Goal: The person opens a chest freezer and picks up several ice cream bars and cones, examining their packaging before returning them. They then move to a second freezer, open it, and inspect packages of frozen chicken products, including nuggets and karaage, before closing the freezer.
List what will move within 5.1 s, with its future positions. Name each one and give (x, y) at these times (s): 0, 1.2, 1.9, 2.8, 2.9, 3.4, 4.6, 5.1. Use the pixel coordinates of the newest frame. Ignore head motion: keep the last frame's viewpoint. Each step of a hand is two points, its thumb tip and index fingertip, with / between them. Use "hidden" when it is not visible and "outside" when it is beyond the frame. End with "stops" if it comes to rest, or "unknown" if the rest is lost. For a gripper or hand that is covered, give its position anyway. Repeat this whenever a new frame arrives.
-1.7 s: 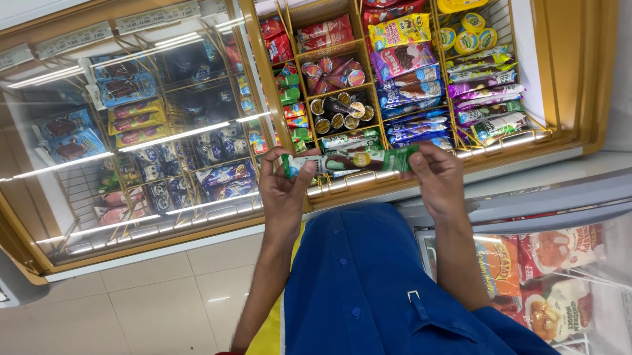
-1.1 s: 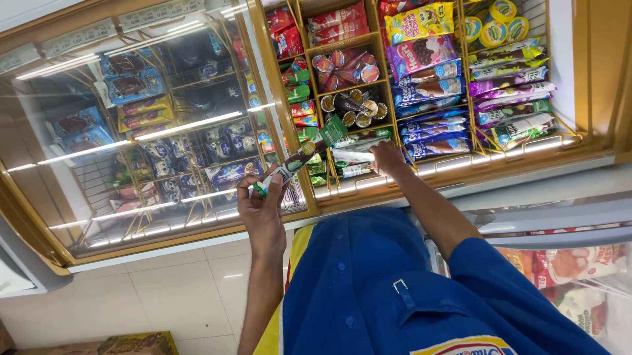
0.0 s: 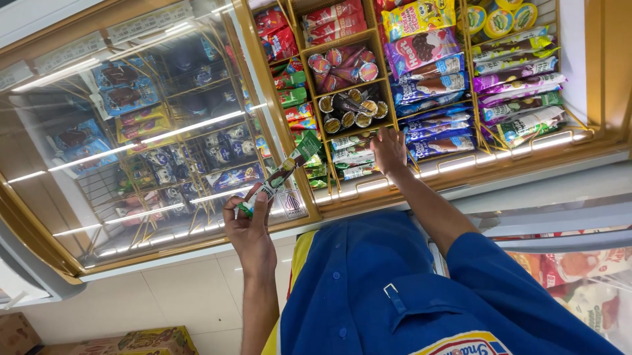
green-wrapped ice cream bar: (281, 175) (380, 172) (363, 157) (367, 161) (368, 159) stops
left hand: (263, 195)/(246, 200) (327, 207)/(298, 174) (340, 217)/(320, 182) stops
right hand: (374, 147)/(377, 150) (410, 158)/(412, 148) (379, 156)/(378, 150) (355, 164)/(346, 163) (356, 164)/(347, 163) (353, 160)/(344, 159) (365, 160)/(345, 142) (318, 156)/(321, 146)

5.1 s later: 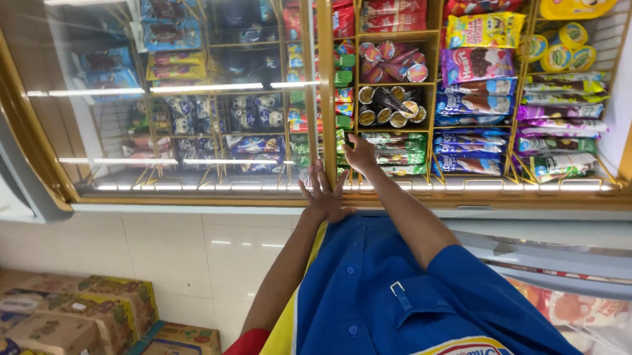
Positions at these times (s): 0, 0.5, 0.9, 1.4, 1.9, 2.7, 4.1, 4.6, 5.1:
red and green Apple ice tube: (318, 122) (318, 122) (318, 122) (321, 124) (365, 142) (267, 196) (168, 219) (180, 213) (188, 216)
left hand: (359, 210)/(346, 172) (356, 207)/(349, 170) (355, 207)/(349, 169) (352, 206)/(347, 169) (355, 208)/(349, 171) (239, 193)/(238, 168) (100, 228)/(109, 191) (109, 222)/(127, 186) (119, 222)/(139, 187)
right hand: (344, 146)/(348, 136) (352, 142)/(352, 137) (348, 137)/(348, 133) (328, 131)/(332, 117) (356, 153)/(369, 138) (277, 224)/(299, 196) (240, 225)/(248, 211) (252, 225)/(260, 211) (256, 230)/(265, 217)

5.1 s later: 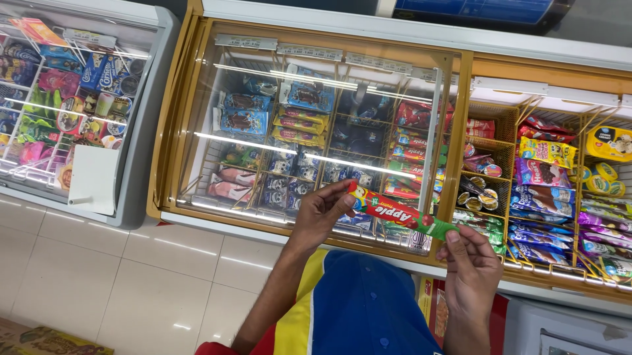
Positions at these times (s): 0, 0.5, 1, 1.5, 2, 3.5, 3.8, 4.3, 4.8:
red and green Apple ice tube: (398, 212) (392, 210) (388, 207) (387, 203) (383, 204) (386, 204) (378, 204) (374, 214) (379, 229)
left hand: (350, 201)/(353, 181) (339, 196)/(349, 179) (337, 189)/(342, 173) (339, 187)/(343, 168) (332, 182)/(339, 165) (350, 202)/(343, 166) (356, 214)/(339, 167) (362, 228)/(356, 196) (371, 244)/(363, 210)
right hand: (451, 238)/(458, 228) (446, 236)/(452, 226) (437, 234)/(445, 223) (437, 231)/(444, 220) (441, 230)/(445, 218) (441, 237)/(448, 222) (426, 235)/(432, 213) (403, 240)/(413, 213) (402, 245)/(409, 219)

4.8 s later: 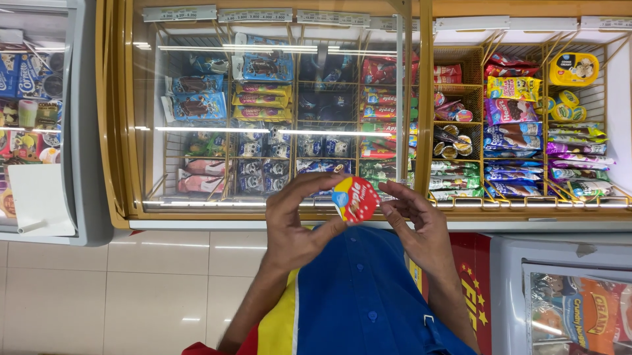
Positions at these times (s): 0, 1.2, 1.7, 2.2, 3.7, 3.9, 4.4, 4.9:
red and green Apple ice tube: (359, 200) (365, 160) (379, 183) (385, 183) (424, 195) (480, 171) (407, 146) (394, 147)
left hand: (352, 220)/(337, 186) (364, 177)/(334, 134) (378, 209)/(344, 149) (376, 211)/(353, 155) (393, 175)/(386, 170) (411, 191)/(380, 165) (402, 211)/(383, 177) (403, 206)/(385, 175)
right hand: (385, 211)/(389, 183) (389, 212)/(396, 185) (400, 210)/(400, 195) (401, 212)/(403, 195) (438, 213)/(441, 197) (502, 178)/(498, 173) (430, 142)/(428, 140) (419, 146)/(418, 141)

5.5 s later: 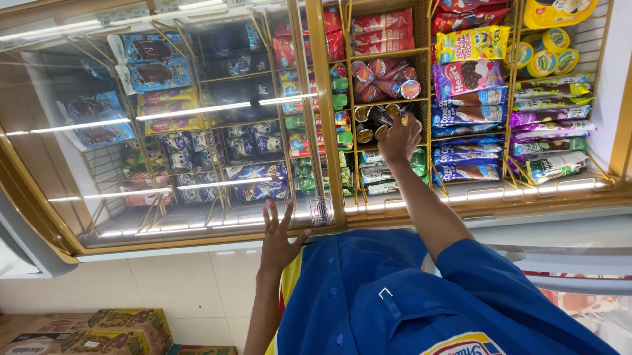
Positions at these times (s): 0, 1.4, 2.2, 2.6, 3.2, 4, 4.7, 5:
black ice cream cone: (389, 118) (344, 203) (325, 185) (310, 189) (378, 220) (444, 322) (443, 307) (462, 300)
pink ice cream cone: (398, 89) (398, 89) (398, 89) (404, 86) (445, 217) (476, 317) (508, 321) (529, 309)
left hand: (312, 232)/(292, 200) (356, 220)/(345, 205) (342, 200)/(331, 189) (328, 201)/(317, 189) (391, 249)/(387, 224) outside/(425, 297) (440, 348)/(423, 274) (452, 340)/(435, 269)
right hand: (387, 131)/(389, 119) (403, 187)/(402, 178) (400, 99)/(414, 91) (401, 90)/(425, 79) (481, 214)/(460, 175) (475, 342)/(506, 276) (523, 351)/(518, 284) (539, 343)/(540, 274)

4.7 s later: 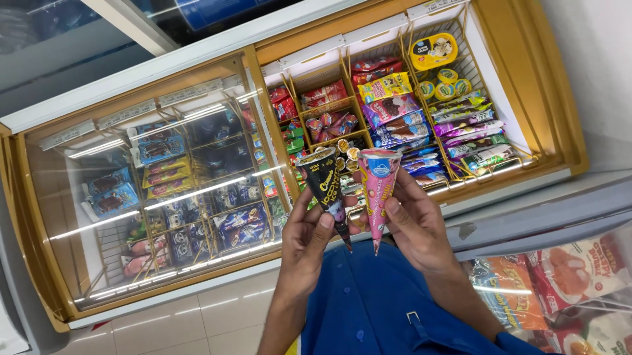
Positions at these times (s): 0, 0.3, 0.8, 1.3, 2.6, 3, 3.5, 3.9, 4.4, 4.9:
black ice cream cone: (327, 187) (330, 170) (329, 165) (330, 170) (333, 183) (325, 188) (316, 180) (263, 207) (275, 208) (328, 190)
pink ice cream cone: (378, 189) (386, 173) (383, 166) (382, 167) (382, 172) (380, 173) (369, 167) (355, 166) (328, 124) (328, 124)
left hand: (331, 219)/(318, 179) (333, 205)/(316, 162) (332, 197)/(323, 156) (332, 205)/(333, 167) (340, 227)/(311, 172) (340, 228)/(316, 176) (320, 213)/(310, 172) (265, 228)/(260, 203) (296, 223)/(284, 201) (332, 207)/(320, 199)
right hand: (390, 204)/(381, 165) (397, 192)/(389, 151) (397, 181)/(385, 152) (388, 191)/(387, 153) (384, 195)/(385, 161) (382, 196)/(384, 161) (368, 183)/(366, 153) (361, 174)/(365, 168) (357, 142)/(358, 130) (351, 193)/(346, 194)

